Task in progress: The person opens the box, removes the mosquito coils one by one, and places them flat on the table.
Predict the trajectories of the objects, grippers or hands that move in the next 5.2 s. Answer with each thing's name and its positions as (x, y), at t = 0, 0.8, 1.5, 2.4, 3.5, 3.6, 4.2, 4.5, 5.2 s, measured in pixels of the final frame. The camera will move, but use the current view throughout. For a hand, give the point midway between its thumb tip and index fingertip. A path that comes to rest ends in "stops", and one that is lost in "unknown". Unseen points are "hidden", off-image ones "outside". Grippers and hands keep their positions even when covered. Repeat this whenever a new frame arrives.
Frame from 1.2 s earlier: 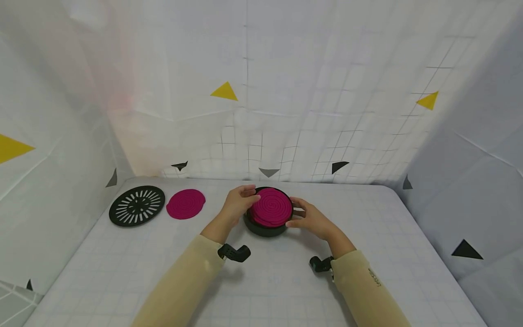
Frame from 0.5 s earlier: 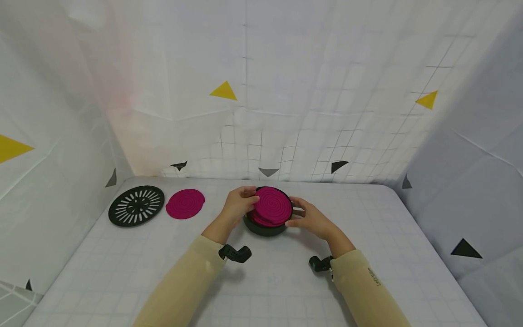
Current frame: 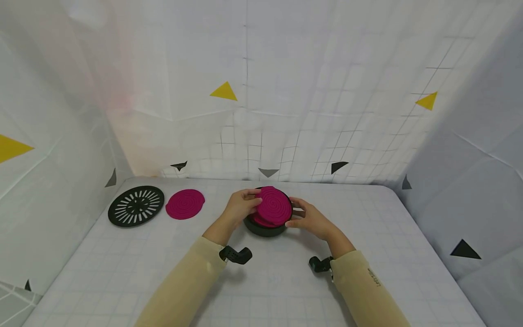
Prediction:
magenta spiral mosquito coil: (274, 205) (273, 206) (272, 206) (271, 205) (247, 198) (243, 197) (224, 194) (220, 195) (221, 200)
left hand: (267, 196) (266, 196) (265, 199) (263, 198) (236, 194) (232, 194) (213, 194) (209, 196) (213, 199)

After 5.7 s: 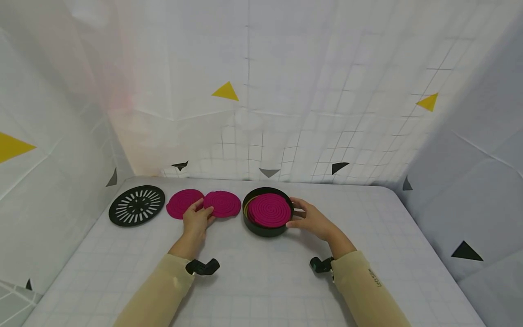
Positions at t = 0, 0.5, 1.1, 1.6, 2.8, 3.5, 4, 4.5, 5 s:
left hand: (213, 203) (214, 209) (214, 209) (213, 211) (213, 211) (214, 211) (213, 211) (216, 211) (224, 211)

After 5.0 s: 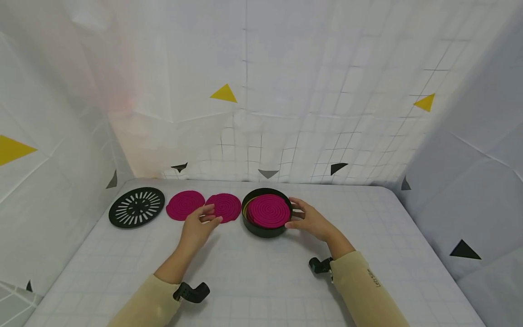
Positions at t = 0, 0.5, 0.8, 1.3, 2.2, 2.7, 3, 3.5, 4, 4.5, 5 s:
left hand: (224, 212) (233, 210) (238, 206) (247, 199) (263, 193) (267, 195) (269, 197) (271, 199) (272, 199) (268, 197) (266, 196)

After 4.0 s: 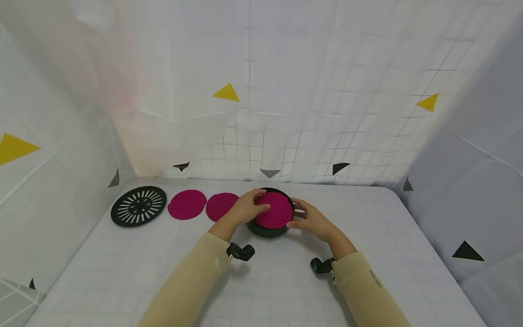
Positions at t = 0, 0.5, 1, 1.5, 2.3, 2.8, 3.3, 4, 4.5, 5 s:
magenta spiral mosquito coil: (273, 209) (273, 209) (273, 209) (272, 208) (270, 206) (257, 201) (235, 204) (204, 217) (191, 229) (177, 237)
left hand: (274, 198) (270, 197) (268, 196) (269, 198) (265, 197) (250, 193) (226, 198) (193, 212) (179, 224) (165, 233)

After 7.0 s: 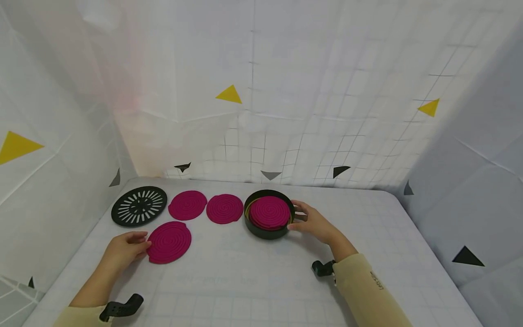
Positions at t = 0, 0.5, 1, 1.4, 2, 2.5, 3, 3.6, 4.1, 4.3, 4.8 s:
left hand: (153, 240) (152, 238) (163, 236) (179, 233) (202, 226) (225, 217) (243, 210) (251, 209) (254, 210) stops

